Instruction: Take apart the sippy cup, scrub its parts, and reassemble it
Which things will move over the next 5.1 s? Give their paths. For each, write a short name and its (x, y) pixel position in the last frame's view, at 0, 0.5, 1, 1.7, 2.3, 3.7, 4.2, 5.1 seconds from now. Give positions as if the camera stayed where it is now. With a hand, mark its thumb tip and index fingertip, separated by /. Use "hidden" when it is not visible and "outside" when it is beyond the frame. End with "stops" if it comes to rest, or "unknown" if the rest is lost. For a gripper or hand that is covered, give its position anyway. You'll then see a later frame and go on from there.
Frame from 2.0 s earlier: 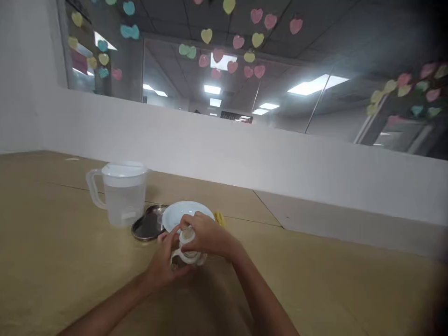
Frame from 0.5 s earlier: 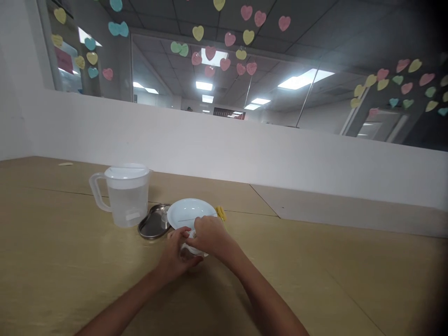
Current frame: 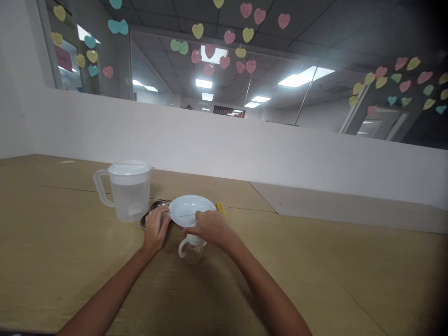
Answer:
clear dome cap: hidden hidden hidden (159, 200) (199, 214) (195, 222) (197, 221) (196, 211)
left hand: (167, 218)/(170, 212) (167, 217)/(171, 207) (167, 215)/(166, 211) (161, 206)/(159, 198) (201, 244)/(190, 212) stops
right hand: (183, 230)/(199, 223) (187, 231)/(201, 224) (188, 231)/(201, 223) (187, 222)/(194, 207) (195, 222)/(196, 205) (194, 242)/(192, 216) (193, 232)/(194, 219) (192, 205)/(195, 215)

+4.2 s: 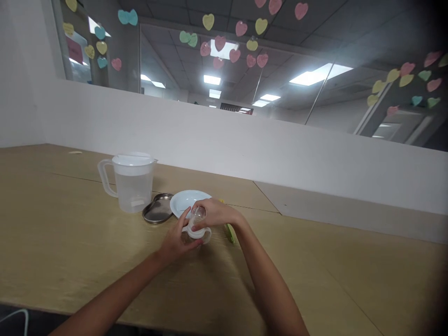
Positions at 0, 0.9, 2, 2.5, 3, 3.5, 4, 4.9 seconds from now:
white screw collar ring: (197, 227) (197, 227) (198, 223) (198, 221) (205, 198) (208, 189) (215, 186) (181, 211)
clear dome cap: (198, 215) (197, 206) hidden hidden hidden hidden hidden hidden
clear silicone spout: (197, 219) (197, 219) (199, 217) (199, 215) (209, 194) (212, 186) (219, 184) hidden
thin clear straw: hidden hidden hidden hidden (198, 213) (195, 199) (194, 209) hidden
left hand: (200, 239)/(189, 208) (200, 238)/(189, 208) (200, 238)/(190, 207) (200, 238)/(191, 207) (199, 237)/(191, 207) (188, 218)/(191, 207) (183, 213)/(190, 211) (183, 217)/(181, 203)
right hand: (194, 225)/(195, 213) (194, 199)/(197, 209) (202, 214)/(194, 213) (202, 212)/(193, 213) (215, 191)/(209, 192) (219, 183)/(214, 183) (226, 182)/(219, 181) (188, 209)/(182, 208)

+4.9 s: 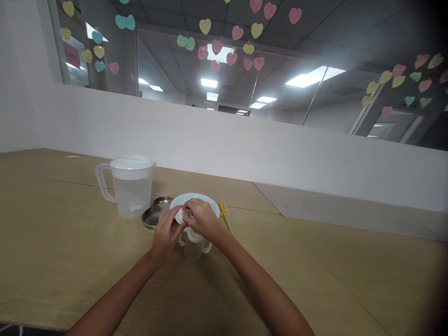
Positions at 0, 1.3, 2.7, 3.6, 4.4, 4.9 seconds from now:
white screw collar ring: (181, 216) (181, 216) (190, 219) stops
translucent lidded pitcher: (132, 187) (132, 187) (146, 173) (140, 183) (132, 186) (133, 187)
left hand: (183, 221)/(181, 208) (182, 215)/(182, 212) (118, 167)/(125, 172) (112, 187)/(117, 189) (110, 193)/(115, 197) (128, 189)/(116, 182)
right hand: (189, 213)/(182, 213) (186, 214)/(183, 216) (225, 181)/(217, 188) (219, 186)/(213, 191) (234, 209)/(231, 210) (233, 226)/(230, 221)

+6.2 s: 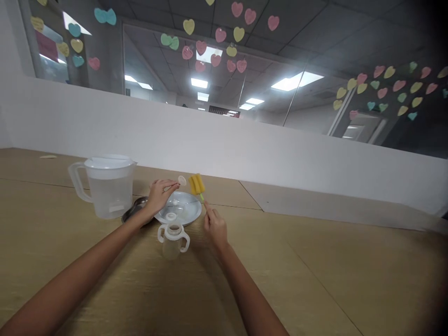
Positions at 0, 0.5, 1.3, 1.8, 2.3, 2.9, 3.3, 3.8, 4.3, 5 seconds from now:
clear silicone spout: (181, 181) (179, 185) (177, 217) (178, 222) (177, 224) (177, 224) (177, 222) (182, 196) (168, 180) (159, 194)
yellow sponge brush with green handle: (199, 190) (197, 192) (195, 197) (194, 196) (193, 197) (193, 196) (193, 195) (195, 192) (182, 202) (178, 202)
left hand: (179, 185)/(180, 186) (179, 191)/(180, 191) (173, 218)/(183, 220) (181, 214)/(186, 212) (176, 216)/(175, 215) (182, 210)/(187, 207) (181, 231)/(188, 223) (183, 197)/(186, 190) (170, 169)/(171, 167) (165, 199)/(168, 173)
right hand: (209, 215)/(204, 201) (208, 215)/(203, 202) (206, 218)/(201, 206) (205, 219)/(200, 206) (205, 219)/(199, 206) (206, 218)/(200, 206) (206, 218)/(200, 206) (206, 217)/(202, 204) (199, 224)/(192, 212) (201, 221)/(190, 211)

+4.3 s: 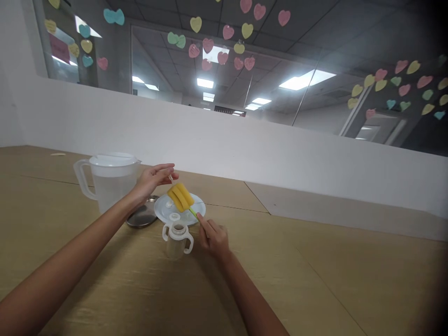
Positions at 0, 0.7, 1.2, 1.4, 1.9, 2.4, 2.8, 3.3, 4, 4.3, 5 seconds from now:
clear dome cap: hidden hidden hidden hidden hidden hidden hidden hidden (174, 203) (138, 194) (137, 214)
clear silicone spout: (171, 179) (163, 194) (144, 193) (144, 195) (144, 207) (146, 209) hidden hidden hidden (148, 213) (148, 213)
yellow sponge brush with green handle: (186, 203) (182, 203) (197, 193) (197, 194) (195, 196) (194, 197) (193, 196) (199, 195) (187, 211) (199, 197) (197, 199)
left hand: (174, 168)/(175, 166) (169, 199)/(172, 173) (152, 189)/(143, 176) (151, 195)/(145, 183) (151, 210)/(153, 200) (151, 204)/(152, 196) (171, 200)/(176, 195) unknown
right hand: (204, 226)/(196, 213) (205, 224)/(194, 212) (212, 218)/(205, 205) (211, 218)/(205, 205) (210, 219)/(203, 207) (210, 219)/(203, 207) (210, 219)/(203, 208) (211, 219)/(205, 207) (208, 227)/(197, 216) (210, 221)/(204, 208) (210, 222)/(203, 209)

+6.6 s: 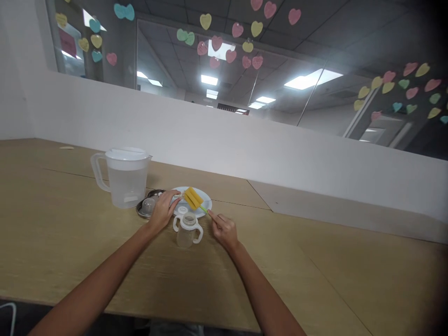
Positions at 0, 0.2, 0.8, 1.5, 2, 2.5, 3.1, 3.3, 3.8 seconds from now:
white screw collar ring: (183, 210) (183, 210) (183, 210) (183, 210) (183, 210) (183, 210) (181, 209) (177, 204) (183, 198)
thin clear straw: (178, 197) (180, 198) (156, 193) (156, 197) (155, 196) stops
left hand: (180, 199)/(180, 195) (181, 201)/(182, 197) (153, 194)/(152, 190) (151, 202)/(153, 200) (149, 201)/(152, 197) (176, 199)/(179, 200) (184, 208)/(179, 210) (181, 201)/(176, 201) (185, 203)/(185, 194)

